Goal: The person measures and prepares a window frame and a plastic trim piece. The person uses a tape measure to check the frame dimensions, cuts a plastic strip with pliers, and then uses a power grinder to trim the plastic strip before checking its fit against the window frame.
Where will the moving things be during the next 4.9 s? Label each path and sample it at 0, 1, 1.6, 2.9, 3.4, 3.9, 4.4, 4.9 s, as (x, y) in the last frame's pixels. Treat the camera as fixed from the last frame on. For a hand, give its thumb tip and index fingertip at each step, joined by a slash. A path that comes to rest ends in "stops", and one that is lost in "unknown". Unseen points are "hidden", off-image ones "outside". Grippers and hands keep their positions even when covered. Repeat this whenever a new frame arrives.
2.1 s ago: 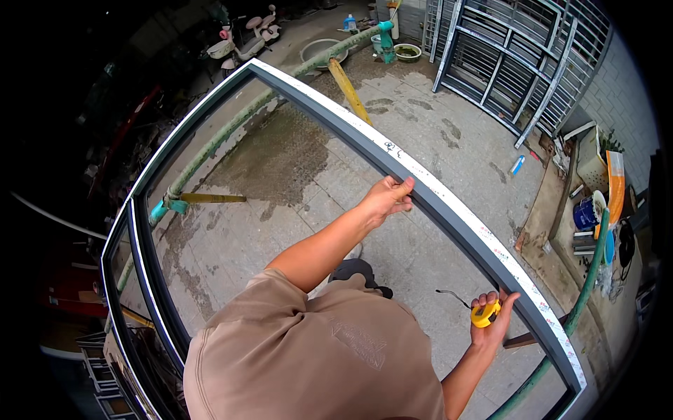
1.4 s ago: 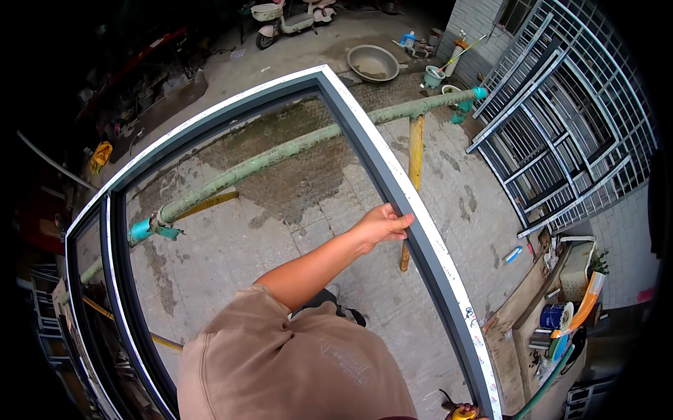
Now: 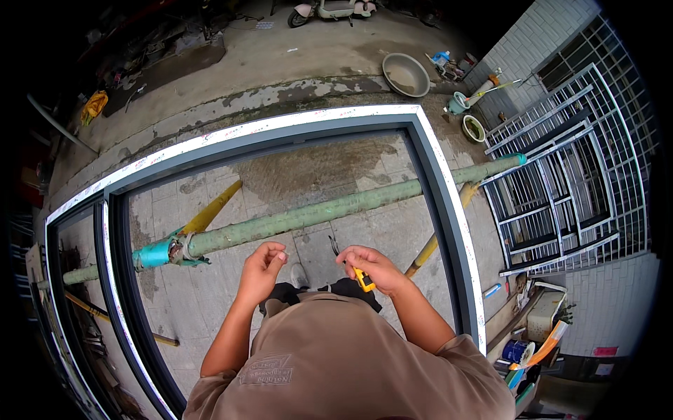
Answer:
large gray and white window frame: (294, 126) (294, 126) (294, 126) (339, 135) (333, 132) (340, 134) stops
yellow tape measure: (364, 279) (269, 253) hidden (445, 160) stops
left hand: (282, 256)/(282, 251) (278, 275)/(277, 273) (266, 245)/(264, 239) (320, 141)/(311, 113) (315, 142)/(308, 112) (327, 143)/(321, 112) stops
right hand: (350, 253)/(339, 261) (227, 244)/(234, 255) (270, 118)/(274, 117) (417, 143)/(427, 155) stops

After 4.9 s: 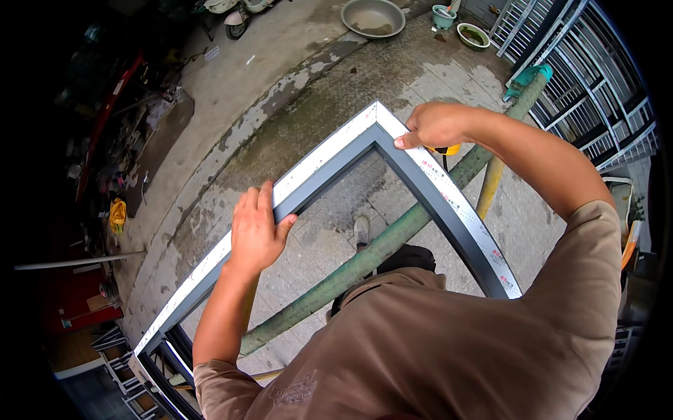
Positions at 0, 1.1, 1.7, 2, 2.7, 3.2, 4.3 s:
large gray and white window frame: (313, 170) (344, 164) (341, 161) (340, 161) (341, 161) (335, 157) (281, 199)
left hand: (292, 216)/(268, 183) (319, 175)/(321, 170) (318, 171)/(318, 169) (318, 171)/(318, 170) (321, 169)/(321, 171) (321, 165)/(320, 170) (324, 152)/(321, 152)
right hand: (398, 146)/(419, 143) (400, 153)/(424, 154) (399, 150)/(423, 152) (398, 149)/(421, 153) (397, 152)/(424, 150) (395, 150)/(422, 148) (398, 138)/(432, 139)

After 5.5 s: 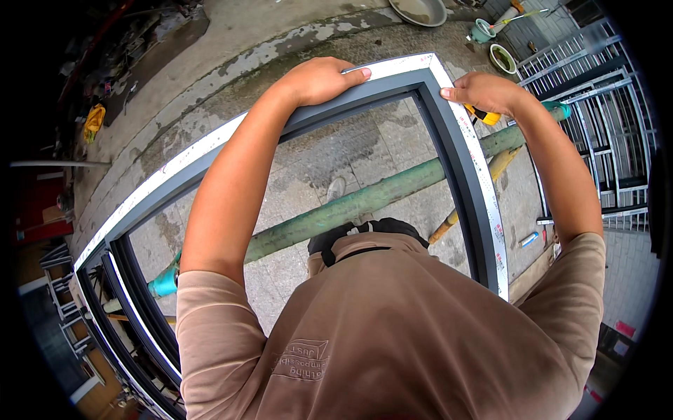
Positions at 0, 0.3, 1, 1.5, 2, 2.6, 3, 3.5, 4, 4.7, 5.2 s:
large gray and white window frame: (305, 115) (294, 115) (247, 410) stops
yellow tape measure: (485, 113) (478, 104) (293, 223) (181, 299) (146, 274) (162, 250) (159, 226) (159, 231) (163, 253) (156, 256) (150, 248)
long gray plastic trim strip: hidden hidden (189, 378) (189, 378) (207, 408) outside (249, 417) (247, 414) (207, 374) (181, 338) (177, 338)
left hand: (372, 74)/(356, 75) (354, 64)/(342, 55) (169, 297)/(156, 289) (193, 379)/(182, 379) (201, 384)/(191, 387) (231, 401)/(219, 399) (224, 387)/(209, 386) (226, 386)/(212, 384) (235, 393)/(216, 387) (229, 397)/(216, 392) (226, 395)/(210, 394)
right hand: (440, 93)/(464, 106) (435, 87)/(459, 101) (297, 149)/(327, 120) (163, 315)/(175, 302) (117, 274)/(127, 277) (130, 247)/(143, 260) (126, 219)/(140, 233) (126, 227)/(139, 237) (137, 249)/(149, 257) (131, 261)/(151, 262) (128, 250)/(140, 250)

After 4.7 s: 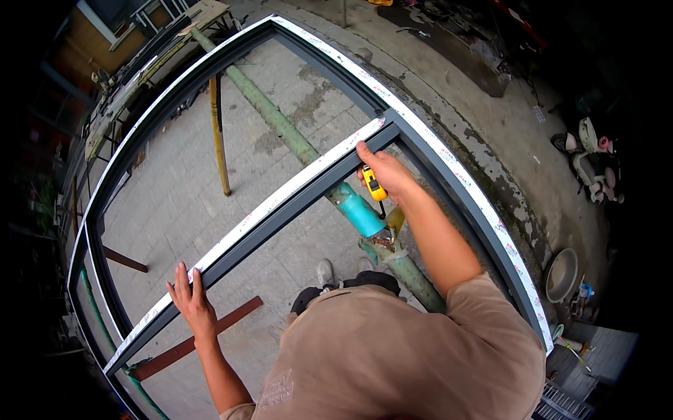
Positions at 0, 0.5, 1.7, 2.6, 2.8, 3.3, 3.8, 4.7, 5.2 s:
yellow tape measure: (374, 184) (383, 175) (376, 177) (382, 175) (380, 175) (315, 246) (314, 222) (240, 293) (212, 311)
long gray plastic trim strip: (268, 226) (271, 224) (268, 224) (260, 232) (256, 236) (248, 243) (175, 309) (144, 337) (149, 332)
left hand: (197, 287)/(194, 270) (201, 288)/(191, 266) (204, 284)/(191, 263) (237, 257)/(213, 239) (235, 257)/(213, 240) (237, 259)/(213, 243) (223, 276)/(199, 259) (178, 315)/(159, 309) (172, 324)/(152, 309)
right hand: (357, 145)/(358, 170) (370, 139)/(370, 155) (366, 138)/(364, 153) (368, 135)/(367, 149) (367, 132)/(366, 148) (289, 207)/(290, 221) (298, 182)/(298, 202) (213, 256)/(224, 278) (188, 277)/(197, 298)

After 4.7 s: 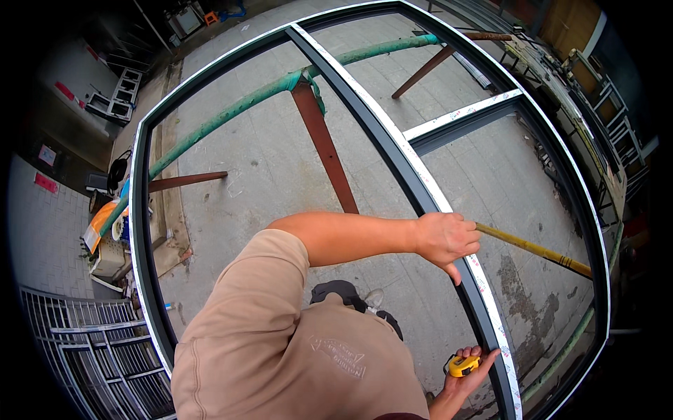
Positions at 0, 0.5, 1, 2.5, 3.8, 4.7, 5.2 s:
yellow tape measure: (463, 365) (453, 335) (450, 343) (387, 306) (304, 375) (323, 404) (317, 415)
long gray plastic trim strip: (410, 181) (415, 195) (397, 175) (367, 216) (318, 355) (332, 383) (333, 385)
left hand: (453, 282)/(460, 246) (443, 269)/(464, 238) (371, 147)/(398, 117) (338, 79)/(332, 65) (325, 301)/(369, 295) (312, 338)/(322, 327) (312, 358)/(321, 353)
right hand: (503, 352)/(481, 353) (493, 318)/(469, 320) (492, 336)/(472, 329) (398, 335)/(413, 278) (316, 393)/(314, 383) (342, 415)/(333, 405) outside/(328, 413)

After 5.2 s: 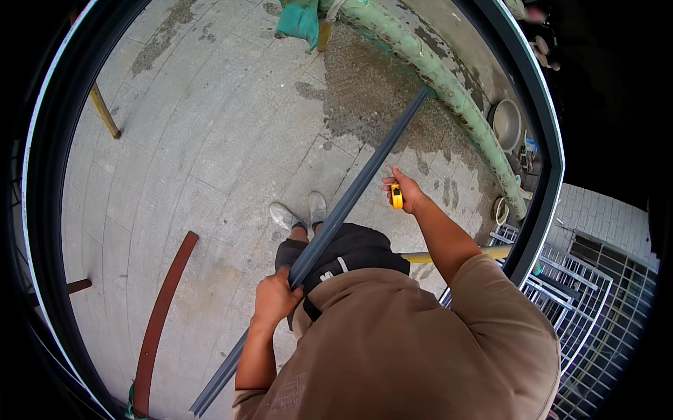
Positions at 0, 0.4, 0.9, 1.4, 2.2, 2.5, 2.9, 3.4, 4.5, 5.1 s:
yellow tape measure: (395, 196) (382, 204) (390, 182) (401, 166) hidden hidden hidden (496, 15) hidden outside
long gray plastic trim strip: (328, 231) (316, 207) (336, 178) (375, 112) (437, 11) outside outside outside outside outside
left hand: (299, 290)/(287, 282) (288, 253)/(281, 247) (311, 215)/(306, 207) (344, 142)/(342, 136) (411, 25)/(406, 19) outside outside outside outside outside
right hand: (392, 168)/(386, 182) (369, 206)/(370, 195) (387, 187)/(383, 173) (396, 169)/(395, 156) (422, 129)/(423, 126) (471, 134)/(472, 139) (482, 40)/(484, 46) (496, 11)/(499, 19) outside outside

